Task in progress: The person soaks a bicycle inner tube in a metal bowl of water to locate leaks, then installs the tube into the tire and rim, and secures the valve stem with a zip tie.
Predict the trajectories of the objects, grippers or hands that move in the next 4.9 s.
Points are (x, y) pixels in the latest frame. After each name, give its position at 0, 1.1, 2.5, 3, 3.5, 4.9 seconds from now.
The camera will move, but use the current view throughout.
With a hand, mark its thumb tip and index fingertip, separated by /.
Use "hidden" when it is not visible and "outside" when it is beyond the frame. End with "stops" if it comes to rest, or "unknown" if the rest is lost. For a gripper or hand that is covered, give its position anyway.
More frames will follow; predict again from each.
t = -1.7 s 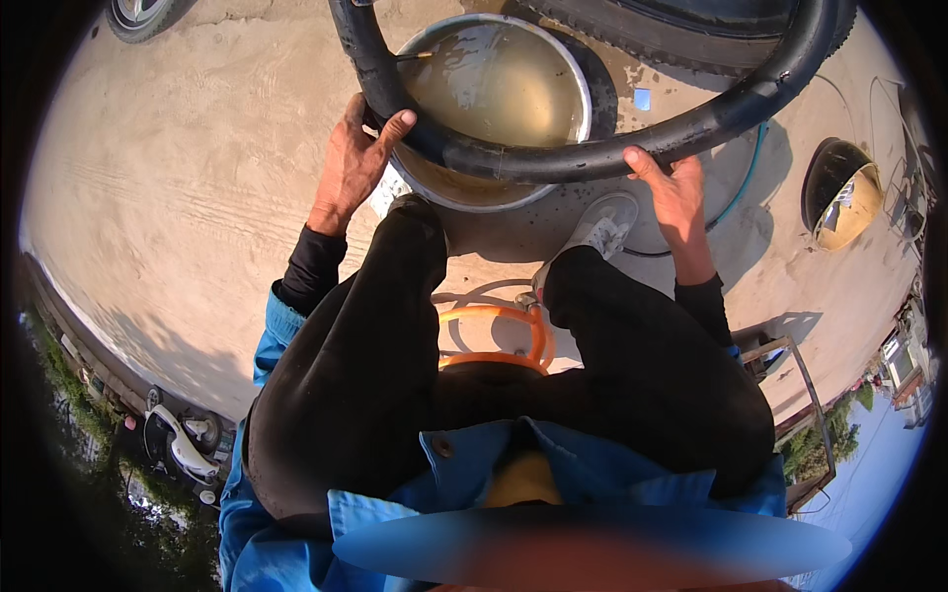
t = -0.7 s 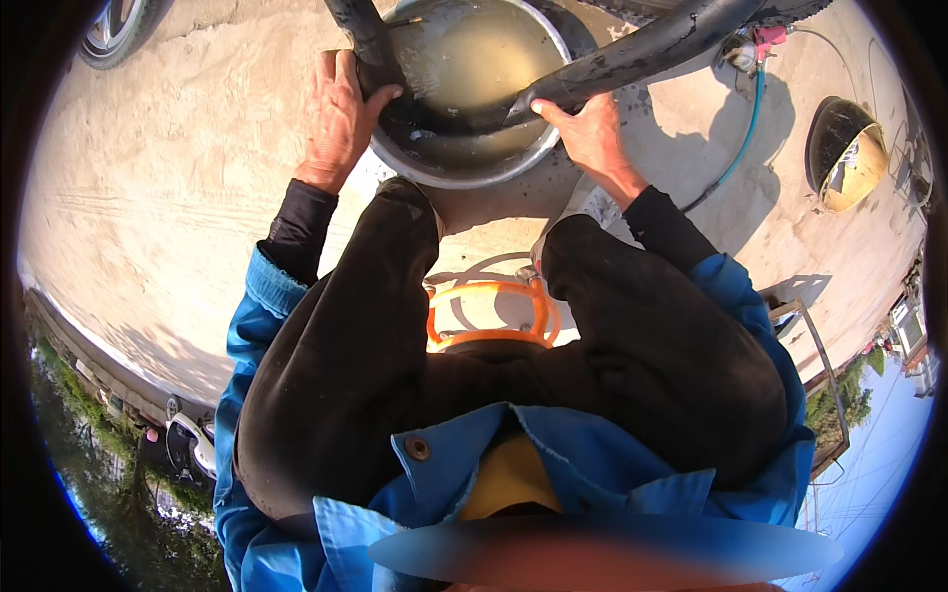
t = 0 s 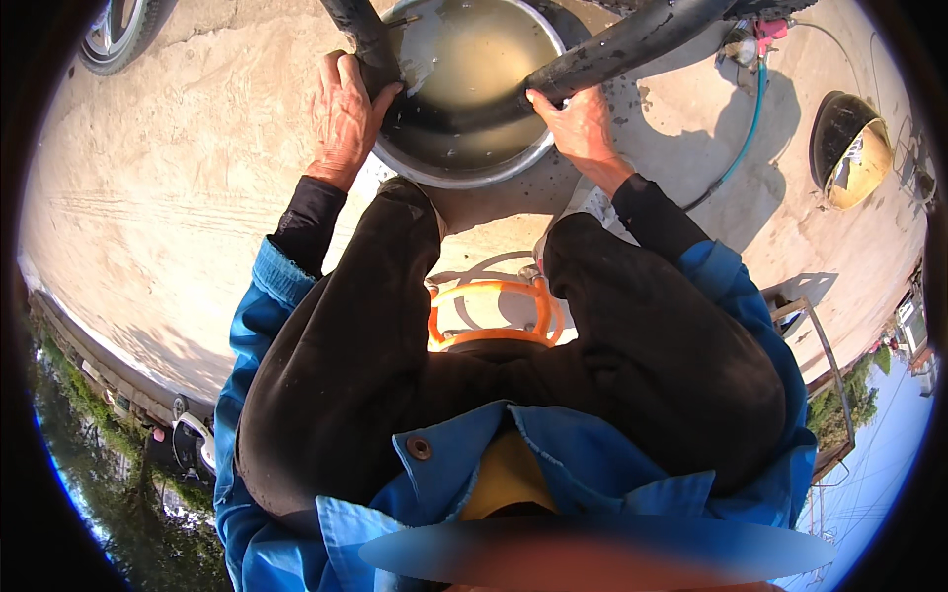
black bicycle inner tube: (533, 92) (519, 106) (537, 113) (515, 107) (524, 97) (535, 89)
left hand: (395, 84)/(357, 60) (396, 90)/(356, 63) (364, 64)/(334, 66) (386, 78)/(350, 56) (392, 77)/(354, 54) (400, 76)/(361, 55)
right hand: (529, 95)/(548, 78) (531, 110)/(557, 84) (607, 104)/(621, 88) (545, 103)/(567, 78) (541, 94)/(561, 73) (537, 88)/(562, 64)

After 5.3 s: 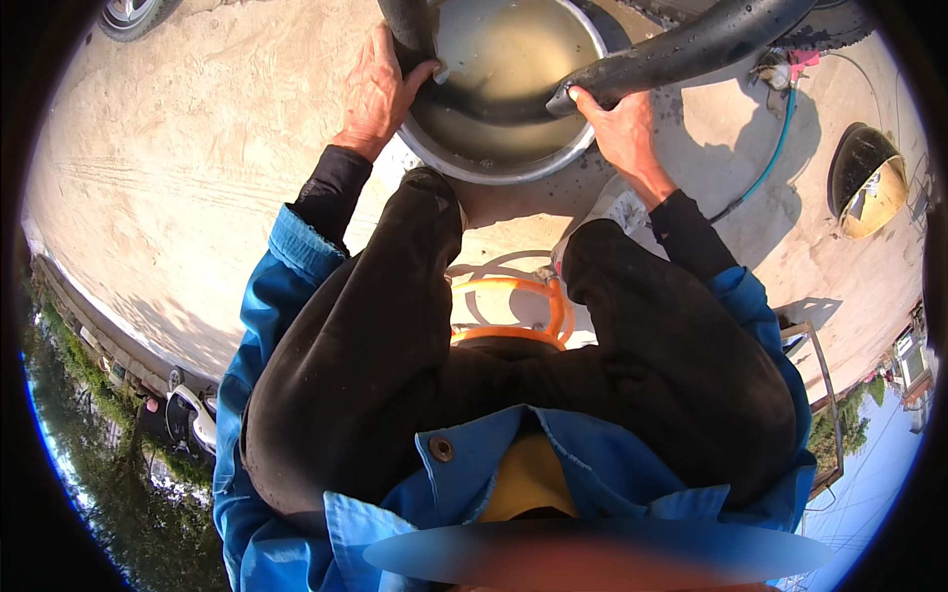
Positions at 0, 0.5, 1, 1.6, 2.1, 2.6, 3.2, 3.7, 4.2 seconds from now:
black bicycle inner tube: (570, 89) (555, 118) (627, 136) (596, 123) (567, 99) (570, 93) (574, 91) (572, 91) (592, 135)
left hand: (434, 65)/(396, 37) (436, 69)/(398, 36) outside (374, 32)/(355, 32) (428, 66)/(386, 39) (434, 58)/(393, 36) (433, 57)/(395, 37) (435, 59)/(397, 33) (422, 104)/(415, 96)
right hand: (572, 92)/(599, 70) (588, 113)/(619, 83) (698, 146)/(741, 118) (686, 117)/(696, 101) (602, 105)/(619, 86) (592, 96)/(622, 78) (590, 93)/(617, 77) (590, 93)/(617, 78) (679, 136)/(690, 105)

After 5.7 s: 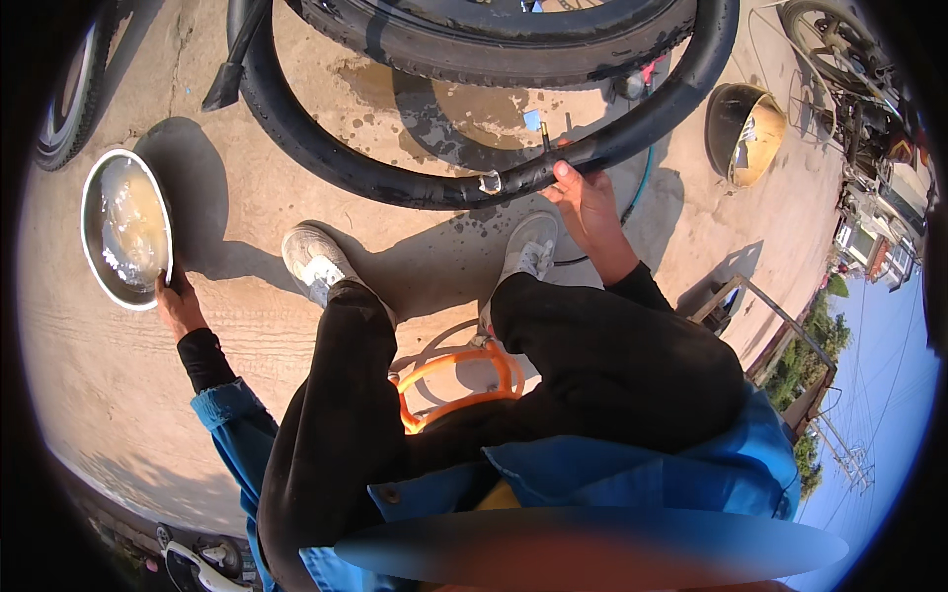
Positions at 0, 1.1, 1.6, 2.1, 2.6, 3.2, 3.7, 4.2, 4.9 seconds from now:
black bicycle inner tube: (496, 186) (483, 214) (483, 214) (483, 214) (458, 172) (494, 179) (494, 138) (453, 145) (454, 146)
yellow tub of repair tools: (747, 135) (747, 135) (747, 135) (747, 135) (744, 134) (744, 142) (712, 186) (716, 171) (716, 171)
right hand: (561, 166)/(559, 145) (555, 341)/(554, 341) (566, 329)/(564, 327) (680, 205)/(687, 202) (695, 153)/(709, 149) (703, 156)/(705, 152) (638, 155)/(641, 155) (631, 225)/(628, 221) (640, 217)/(635, 213)

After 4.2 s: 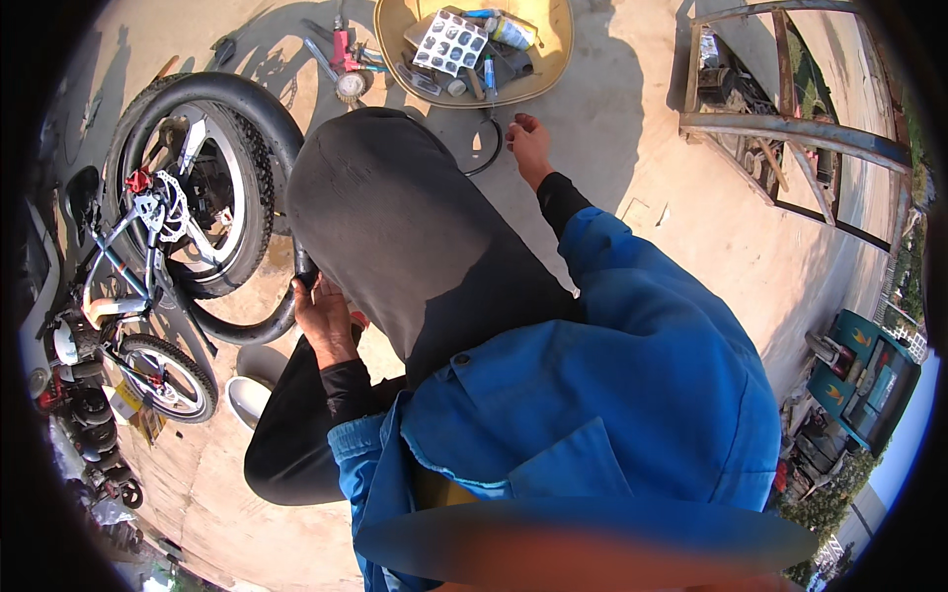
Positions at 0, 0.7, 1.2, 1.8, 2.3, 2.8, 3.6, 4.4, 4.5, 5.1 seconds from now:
black bicycle inner tube: (301, 266) (301, 267) (313, 246) (311, 246) (305, 269) stops
small metal valve tool: hidden (492, 116) (403, 137) (222, 213) (246, 221) (248, 218) (272, 219) stops
left hand: (295, 279)/(311, 264) (292, 289)/(305, 275) (298, 270)/(308, 260) (294, 225)/(301, 214) (282, 242)/(287, 238) (295, 246)/(287, 254) (297, 240)/(295, 249) stops
right hand: (508, 122)/(511, 118) (503, 110)/(499, 112) (545, 49)/(545, 49) (212, 213)/(214, 205) (231, 217)/(233, 210) (228, 217)/(245, 206) (248, 228)/(268, 207) stops

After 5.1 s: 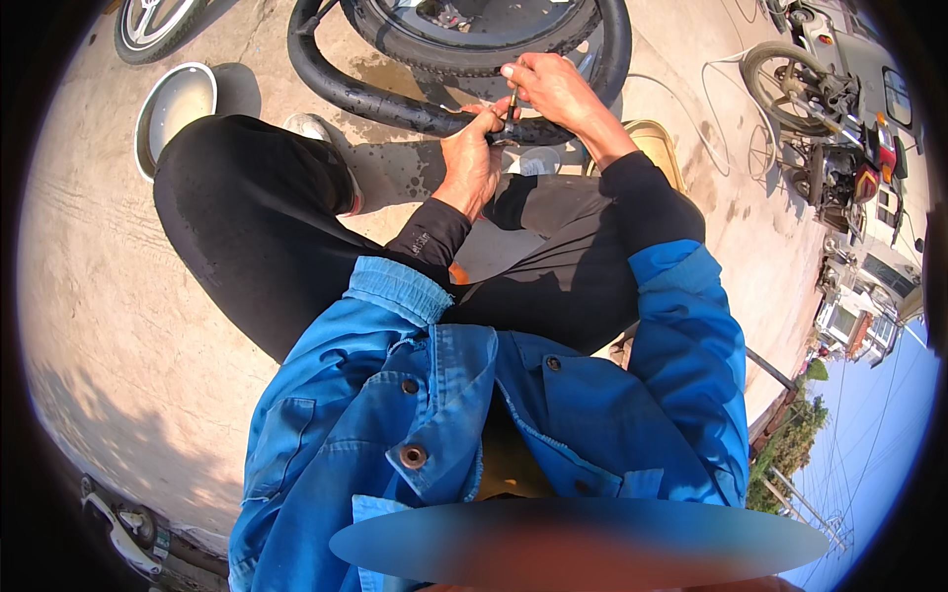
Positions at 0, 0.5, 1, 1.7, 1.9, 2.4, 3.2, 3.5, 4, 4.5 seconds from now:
black bicycle inner tube: (453, 124) (454, 126) (456, 126) (456, 124) (457, 125) (458, 124) (459, 124) (461, 122) (486, 123) (491, 119)
small metal valve tool: (514, 92) (513, 93) (515, 93) (516, 102) (518, 100) (519, 100) (517, 118) hidden hidden hidden
left hand: (495, 116)/(488, 118) (495, 116)/(488, 119) (500, 118)/(484, 120) (500, 117)/(491, 122) (500, 120)/(492, 122) (500, 120)/(490, 121) (502, 120)/(494, 121) (504, 120)/(495, 118) (519, 123)/(507, 123) (527, 124)/(510, 125)
right hand: (506, 68)/(519, 81) (503, 69)/(519, 85) (506, 69)/(519, 88) (508, 79)/(520, 87) (508, 81)/(520, 89) (514, 86)/(519, 91) (516, 107)/(526, 108) (513, 118)/(521, 107) (528, 126)/(536, 115) (523, 127)/(532, 113)

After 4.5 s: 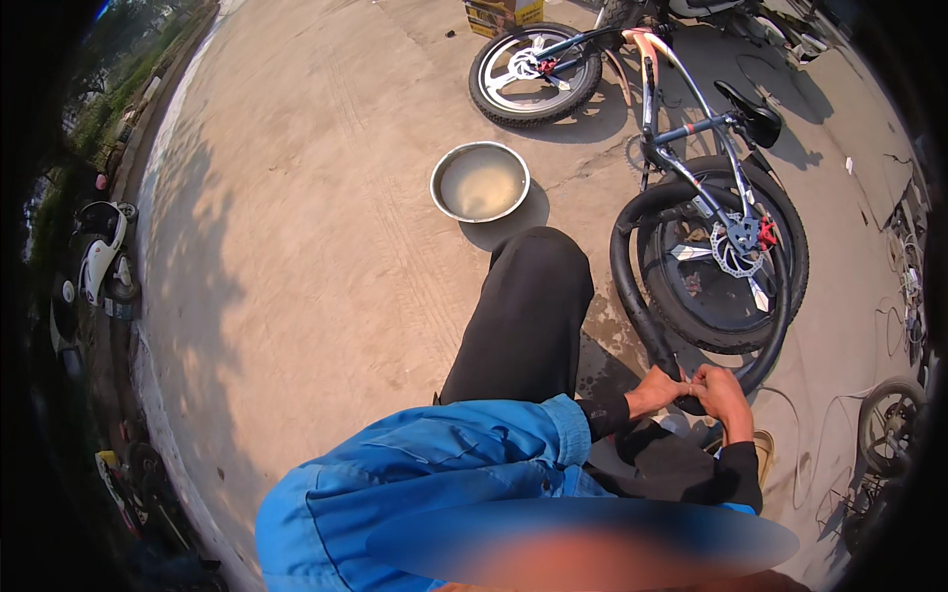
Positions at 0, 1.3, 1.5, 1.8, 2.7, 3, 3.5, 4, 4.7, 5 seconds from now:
black bicycle inner tube: (674, 373) (663, 390) (666, 391) stops
left hand: (692, 390)/(681, 384) (635, 322)/(637, 336) (631, 323)/(629, 333) (633, 332)/(634, 340) (636, 332)/(633, 342) (637, 332)/(632, 339) (638, 332)/(633, 336) (640, 333)/(639, 339) stops
right hand: (689, 391)/(700, 384) (700, 397)/(709, 398) stops

